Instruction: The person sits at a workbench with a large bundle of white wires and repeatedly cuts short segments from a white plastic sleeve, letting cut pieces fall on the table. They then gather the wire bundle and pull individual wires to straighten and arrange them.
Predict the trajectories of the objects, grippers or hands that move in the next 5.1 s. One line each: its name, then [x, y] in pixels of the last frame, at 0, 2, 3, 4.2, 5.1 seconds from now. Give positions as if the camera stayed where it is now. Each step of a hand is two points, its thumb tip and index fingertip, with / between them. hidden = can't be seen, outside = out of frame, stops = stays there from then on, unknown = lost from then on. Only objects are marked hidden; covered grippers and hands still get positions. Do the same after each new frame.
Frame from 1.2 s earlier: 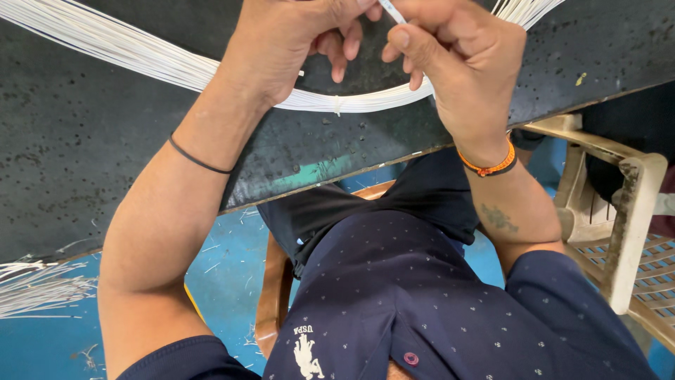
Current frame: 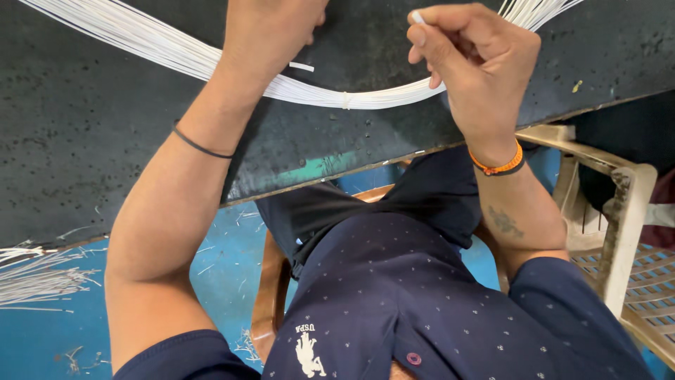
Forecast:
long white plastic sleeve: [419, 19] [410, 30] [410, 26] [411, 45] [424, 47]
left hand: outside outside/[342, 9] [383, 5]/[394, 28] outside/[338, 9] [398, 27]/[408, 44]
right hand: [419, 29]/[421, 21] [407, 50]/[408, 31] [418, 39]/[415, 33] [409, 65]/[416, 40] [433, 53]/[428, 48]

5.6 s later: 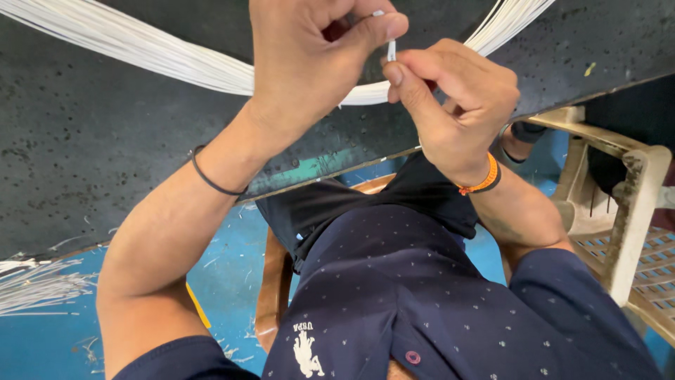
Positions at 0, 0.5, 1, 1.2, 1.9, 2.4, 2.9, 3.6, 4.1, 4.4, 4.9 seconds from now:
long white plastic sleeve: [391, 52] [416, 6] [413, 22] [412, 30] [402, 30] [353, 140] [421, 27] [422, 46] [433, 41] [427, 38] [383, 33]
right hand: [387, 77]/[385, 74] [417, 21]/[424, 12] [426, 39]/[426, 30] [428, 41]/[424, 35] [404, 33]/[403, 44] [362, 110]/[364, 112] [419, 44]/outside [434, 60]/[434, 62] [452, 47]/[444, 50] [438, 44]/[433, 43] [391, 47]/[385, 49]

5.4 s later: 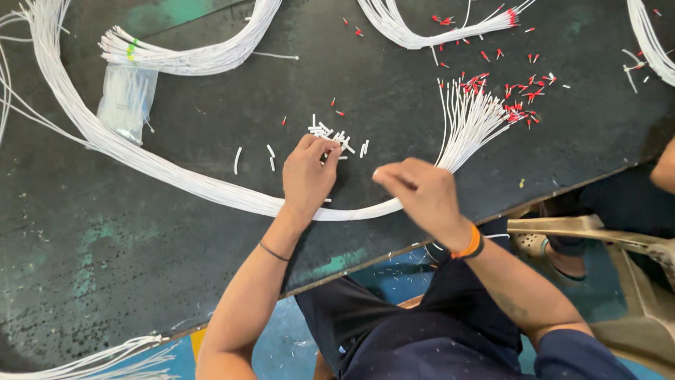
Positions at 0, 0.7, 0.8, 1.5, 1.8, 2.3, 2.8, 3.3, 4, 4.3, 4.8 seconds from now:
long white plastic sleeve: [378, 174] [377, 168] [378, 170] [381, 170] [378, 171] [431, 236] [393, 171] [389, 176] [389, 178] [385, 176] [427, 236]
left hand: [340, 149]/[337, 147] [366, 166]/[371, 167] [365, 166]/[369, 168] [370, 165]/[372, 167] [371, 167]/[371, 170] [346, 147]/[340, 152] [355, 154]/[357, 148] [376, 175]/[379, 177] [373, 171]/[382, 176] [376, 172]/[378, 173] [343, 148]/[338, 152]
right hand: [381, 177]/[383, 171] [380, 171]/[377, 145] [381, 174]/[379, 148] [387, 175]/[385, 169] [380, 176]/[377, 174] [358, 248]/[346, 250] [396, 177]/[387, 165] [388, 180]/[387, 149] [396, 181]/[395, 176] [390, 178]/[386, 175] [370, 272]/[357, 269]

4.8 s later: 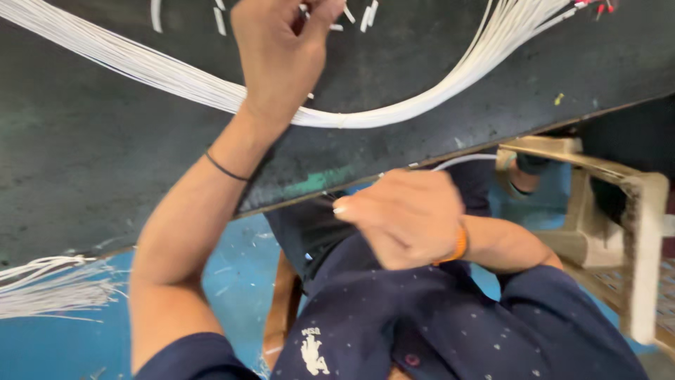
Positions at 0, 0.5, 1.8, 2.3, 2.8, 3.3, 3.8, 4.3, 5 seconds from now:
long white plastic sleeve: [451, 161] [405, 55] [398, 76] [396, 69] [396, 86] [397, 73] [398, 74] [606, 62] [582, 194]
left hand: [338, 4]/[330, 11] [380, 48]/[383, 40] [376, 45]/[380, 67] [357, 27]/[372, 48] [355, 28]/[370, 46] [341, 19]/[348, 36] [360, 40]/[368, 53] [445, 177]/[468, 108] [485, 234]/[503, 178]
right hand: [364, 198]/[349, 197] [408, 63]/[402, 31] [406, 86]/[404, 78] [412, 95]/[408, 85] [412, 118]/[411, 112] [424, 101]/[419, 79] [422, 93]/[415, 92] [604, 99]/[577, 90] outside

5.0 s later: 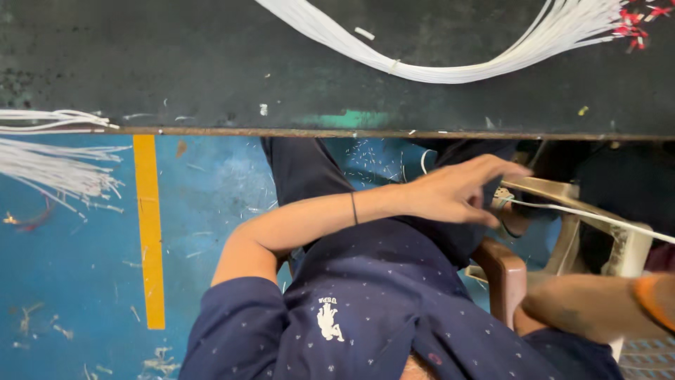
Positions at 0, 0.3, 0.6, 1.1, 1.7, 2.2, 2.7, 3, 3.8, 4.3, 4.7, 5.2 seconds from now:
long white plastic sleeve: [585, 214] [553, 241] [461, 204] [341, 222] [410, 213] [400, 237] [445, 212] [428, 197] [278, 189] [393, 232] [375, 217] [359, 243]
left hand: [492, 223]/[521, 175] [452, 254]/[461, 243] [329, 180]/[334, 173] [202, 222]/[205, 230] [431, 182]/[448, 199] [390, 229]/[377, 226] [411, 252]/[416, 241] [374, 241]/[389, 257] [34, 220]/[133, 195] [381, 206]/[388, 212] [368, 196]/[391, 195] [344, 264]/[325, 261]
right hand: outside outside [646, 272]/[621, 276] [613, 260]/[595, 263] [479, 111]/[468, 116] [477, 86]/[464, 86] [483, 192]/[470, 188] [442, 180]/[432, 170] [411, 230]/[396, 216] [393, 224]/[407, 217] [395, 193]/[403, 196] [407, 233]/[397, 185]

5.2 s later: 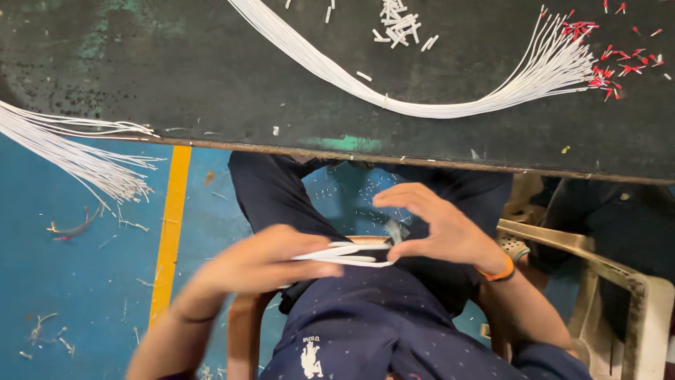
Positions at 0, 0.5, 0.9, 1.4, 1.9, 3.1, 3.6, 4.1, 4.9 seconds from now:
long white plastic sleeve: [343, 253] [220, 86] outside [193, 46] stops
left hand: [329, 273]/[314, 272] [61, 62]/[34, 42] [160, 8]/outside [353, 69]/[358, 32] [446, 105]/[462, 65] [450, 104]/[451, 70] unknown
right hand: [392, 254]/[383, 207] [404, 234]/[398, 213] [431, 230]/[430, 207] [614, 91]/[618, 90] [569, 101]/[567, 96] [576, 118]/[560, 131] unknown

